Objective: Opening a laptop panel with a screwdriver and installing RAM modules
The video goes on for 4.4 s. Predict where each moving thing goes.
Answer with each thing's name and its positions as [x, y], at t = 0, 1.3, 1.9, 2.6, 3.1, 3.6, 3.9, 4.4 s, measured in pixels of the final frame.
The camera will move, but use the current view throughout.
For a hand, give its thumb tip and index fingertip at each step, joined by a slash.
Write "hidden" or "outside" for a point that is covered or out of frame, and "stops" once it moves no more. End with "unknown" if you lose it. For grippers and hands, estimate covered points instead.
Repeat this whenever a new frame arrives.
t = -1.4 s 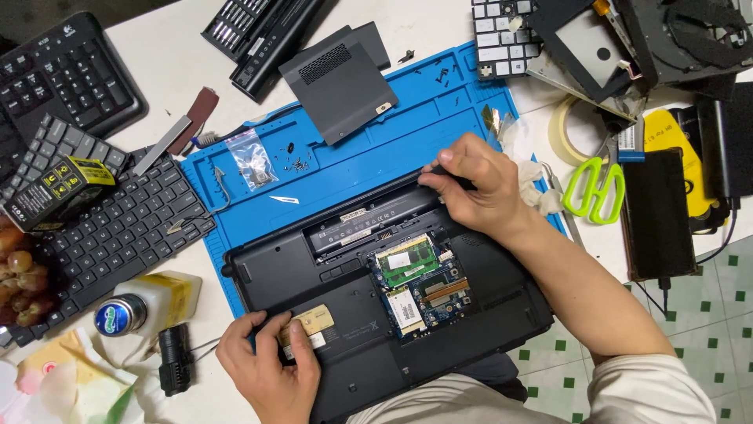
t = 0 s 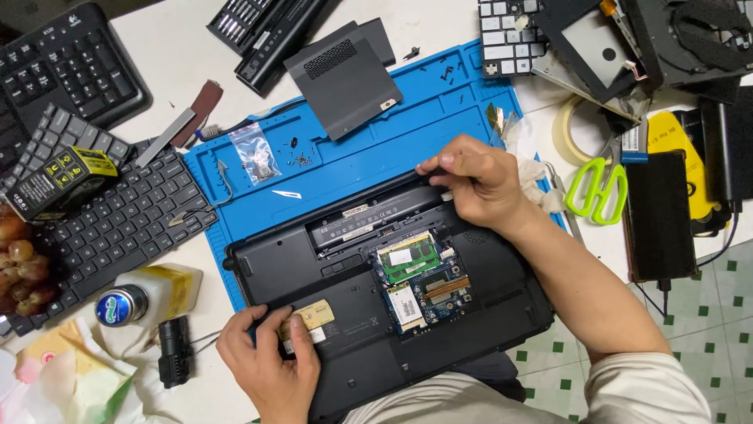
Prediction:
black precision screwdriver: [447, 173] [442, 170] [447, 169] [442, 168] [451, 159] [478, 140] [551, 165] [593, 265]
left hand: [292, 317]/[286, 311] [293, 312]/[289, 309] [292, 314]/[290, 309] [294, 318]/[290, 312] [297, 309]/[293, 310] [296, 312]/[291, 314] [293, 314]/[289, 315] [314, 322]/[285, 307]
right hand: [441, 168]/[443, 164] [444, 168]/[448, 163] [446, 166]/[451, 156] [428, 178]/[448, 153] [445, 171]/[460, 144] [475, 149]/[508, 114] [548, 163]/[562, 152] [599, 263]/[619, 235]

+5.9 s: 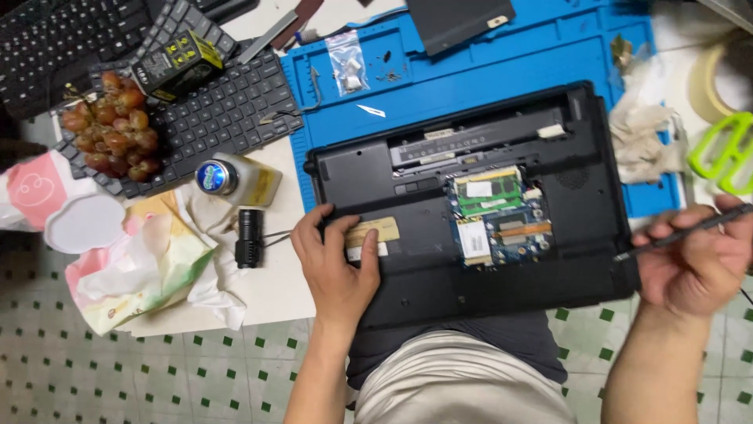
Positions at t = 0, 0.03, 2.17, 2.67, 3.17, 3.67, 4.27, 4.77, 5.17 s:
black precision screwdriver: [685, 232] [686, 234] [671, 321] [666, 266] [676, 263] [683, 257] [656, 224] [481, 197] [476, 200]
left hand: [370, 231]/[356, 221] [369, 231]/[356, 220] [361, 220]/[359, 217] [339, 209]/[322, 192] [345, 163]/[308, 132] [312, 158]/[316, 141] [323, 155]/[327, 146] stops
right hand: [699, 232]/[720, 203] [705, 232]/[720, 203] [720, 307]/[703, 314] [704, 244]/[690, 255] [699, 240]/[693, 256] [714, 274]/[708, 240] [649, 218]/[711, 191] [457, 205]/[488, 183] [455, 202]/[491, 176]

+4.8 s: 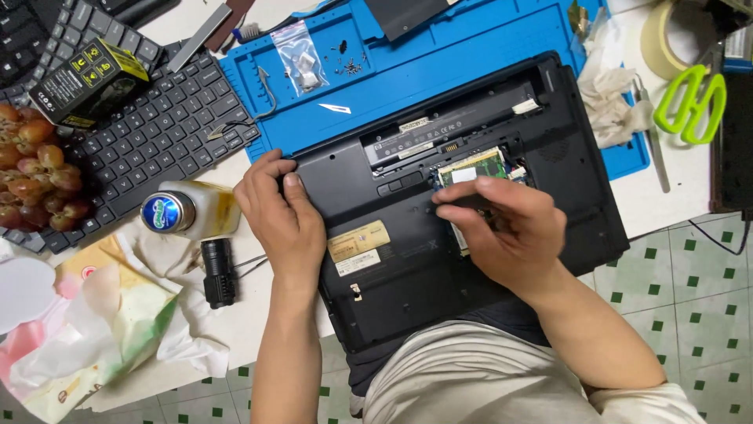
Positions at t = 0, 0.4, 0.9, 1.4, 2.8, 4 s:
black precision screwdriver: [473, 201] [470, 208] [464, 217] [434, 224] [504, 214] [698, 157]
right hand: [446, 212]/[482, 187] [441, 208]/[478, 176] [429, 211]/[453, 188] [412, 216]/[412, 207] [473, 214]/[509, 185] [702, 145]/[745, 105]

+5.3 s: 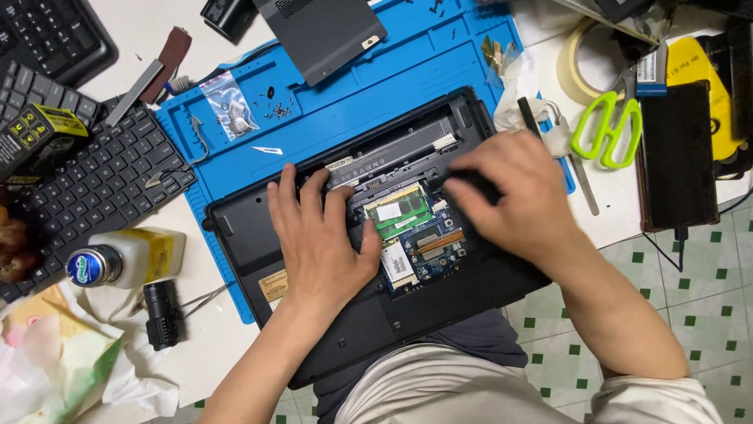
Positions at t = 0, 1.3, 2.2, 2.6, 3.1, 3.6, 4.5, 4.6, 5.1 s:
left hand: [367, 222]/[347, 193] [366, 224]/[353, 192] [383, 229]/[364, 187] [384, 227]/[373, 192] [344, 250]/[363, 247] [363, 242]/[374, 239] [382, 253]/[390, 243] stops
right hand: [445, 183]/[454, 168] [435, 191]/[446, 192] [421, 208]/[432, 188] [423, 199]/[432, 193] [439, 230]/[467, 230] [429, 257]/[451, 232] [434, 266]/[437, 245] [432, 265]/[435, 243] [426, 258]/[432, 238]

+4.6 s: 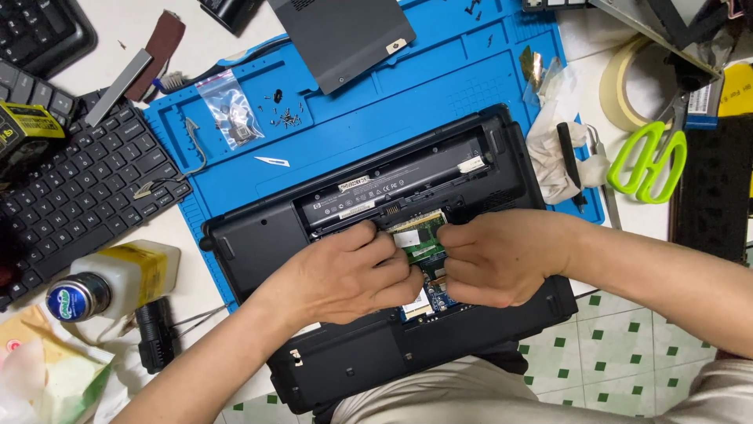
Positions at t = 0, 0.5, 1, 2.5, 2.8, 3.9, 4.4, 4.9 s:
left hand: [405, 292]/[413, 276] [408, 295]/[415, 276] [372, 285]/[389, 257] [375, 269]/[384, 260] [406, 280]/[383, 261] [388, 259]/[376, 251] [392, 260]/[384, 245] [380, 254]/[377, 244]
right hand: [456, 304]/[458, 275] [454, 302]/[458, 274] [465, 222]/[465, 213] [460, 253]/[459, 237] [454, 250]/[459, 236] [446, 242]/[456, 237] stops

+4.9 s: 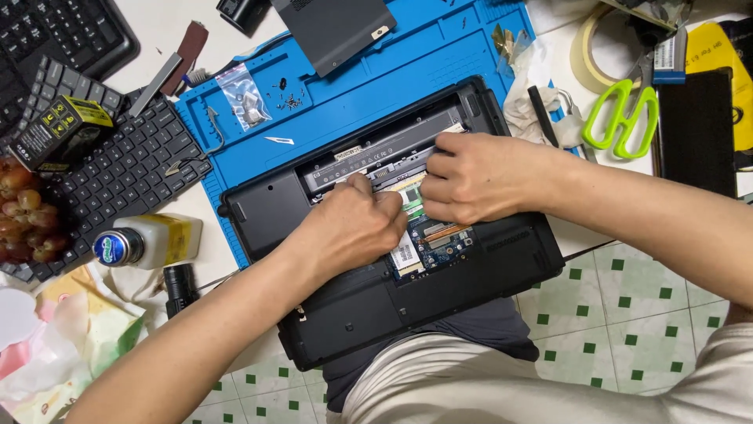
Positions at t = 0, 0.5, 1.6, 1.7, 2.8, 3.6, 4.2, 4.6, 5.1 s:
green RAM module with white sticker: [411, 199] [410, 198] [417, 249] [416, 243] [396, 78] [387, 80] stops
left hand: [379, 221]/[376, 214] [382, 215]/[381, 209] [421, 271]/[409, 235] [421, 265]/[409, 231] [385, 98]/[374, 74] [365, 227]/[390, 228] [375, 227]/[406, 222] [392, 232]/[419, 225] [366, 218]/[396, 213]
right hand: [436, 200]/[443, 197] [438, 202]/[445, 195] [443, 260]/[450, 242] [441, 251]/[450, 235] [526, 107]/[511, 106] [482, 207]/[460, 213] [462, 194]/[434, 203] [452, 205]/[429, 215] [473, 185]/[444, 180]

